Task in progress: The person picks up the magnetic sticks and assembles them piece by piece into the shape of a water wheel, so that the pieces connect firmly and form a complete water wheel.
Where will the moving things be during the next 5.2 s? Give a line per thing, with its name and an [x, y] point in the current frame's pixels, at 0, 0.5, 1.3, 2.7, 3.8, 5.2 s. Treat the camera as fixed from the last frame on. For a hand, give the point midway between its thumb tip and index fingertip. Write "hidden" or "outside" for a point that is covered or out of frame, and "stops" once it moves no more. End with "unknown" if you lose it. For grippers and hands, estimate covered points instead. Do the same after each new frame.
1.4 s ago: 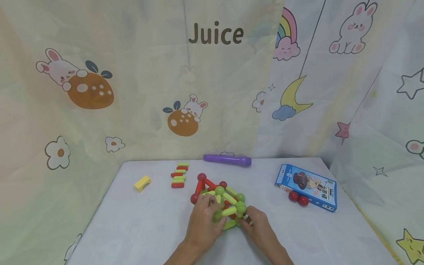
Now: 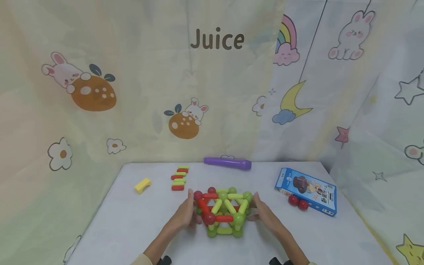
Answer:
red and green magnetic water wheel structure: [223, 211] [224, 211] [223, 212] [223, 200] stops
left hand: [197, 197] [203, 199] [201, 198] [202, 188] [202, 188] [171, 190]
right hand: [253, 197] [250, 196] [245, 196] [240, 199] [244, 193] [252, 195]

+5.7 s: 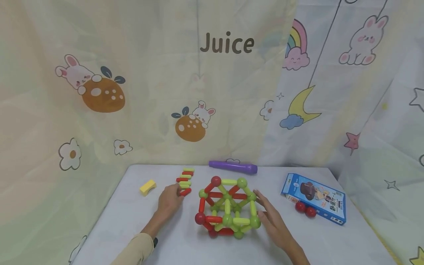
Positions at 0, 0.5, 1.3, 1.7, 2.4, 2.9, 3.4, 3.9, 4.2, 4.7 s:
red magnetic stick: [185, 192] [189, 195] [216, 206] [221, 213] stops
green magnetic stick: [184, 186] [184, 186] [184, 186] [184, 186] [184, 186] [184, 186] [184, 187] [186, 188] [186, 191] [195, 190]
left hand: [183, 197] [189, 200] [215, 206] [222, 210] [222, 209] [181, 188] [180, 190] [182, 192] [185, 195] [195, 196]

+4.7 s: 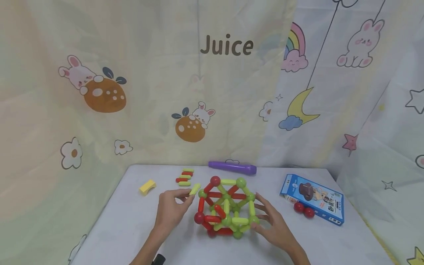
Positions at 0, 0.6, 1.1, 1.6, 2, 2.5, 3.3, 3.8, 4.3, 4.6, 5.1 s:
green magnetic stick: [195, 190] [211, 191] [213, 189] stops
red magnetic ball: [309, 212] [309, 212] [309, 212] [309, 212] [309, 212] [309, 212] [309, 212] [270, 200] [235, 203] [221, 204] [218, 203]
left hand: [194, 195] [211, 195] [214, 194] [218, 196] [210, 197] [206, 207] stops
right hand: [254, 207] [253, 208] [252, 209] [252, 209] [267, 207] [309, 210] [311, 216] [272, 204] [237, 206] [222, 208] [218, 207]

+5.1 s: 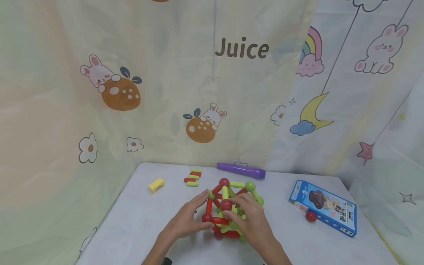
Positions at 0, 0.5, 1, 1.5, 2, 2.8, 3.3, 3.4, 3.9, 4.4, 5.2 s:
right hand: [226, 209] [226, 210] [224, 207] [225, 207] [251, 189] [246, 184] [258, 191] [261, 195] [261, 203] [264, 202] [263, 206]

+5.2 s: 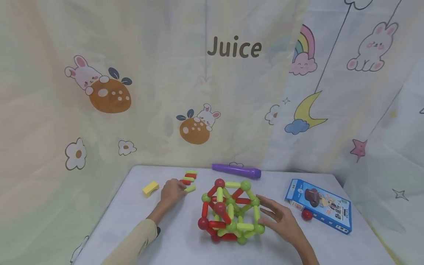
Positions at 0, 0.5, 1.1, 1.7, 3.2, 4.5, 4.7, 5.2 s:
green magnetic stick: [189, 189] [191, 206] [190, 227] [199, 245] [218, 263] [216, 263] [218, 262] [244, 229]
left hand: [186, 192] [188, 208] [188, 229] [197, 249] [211, 210] [212, 212] unknown
right hand: [259, 207] [260, 208] [261, 208] [261, 208] [260, 208] outside outside [242, 231]

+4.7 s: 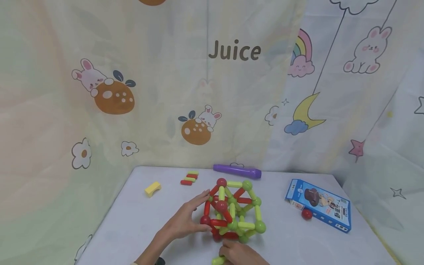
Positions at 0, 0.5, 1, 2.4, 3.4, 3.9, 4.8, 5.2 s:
green magnetic stick: [219, 261] [245, 227] [243, 219] stops
red magnetic stick: [186, 183] [186, 183] [186, 183] [186, 183] [186, 182] [188, 187] [194, 226] [202, 241]
right hand: outside [243, 228] [243, 217] [256, 212] stops

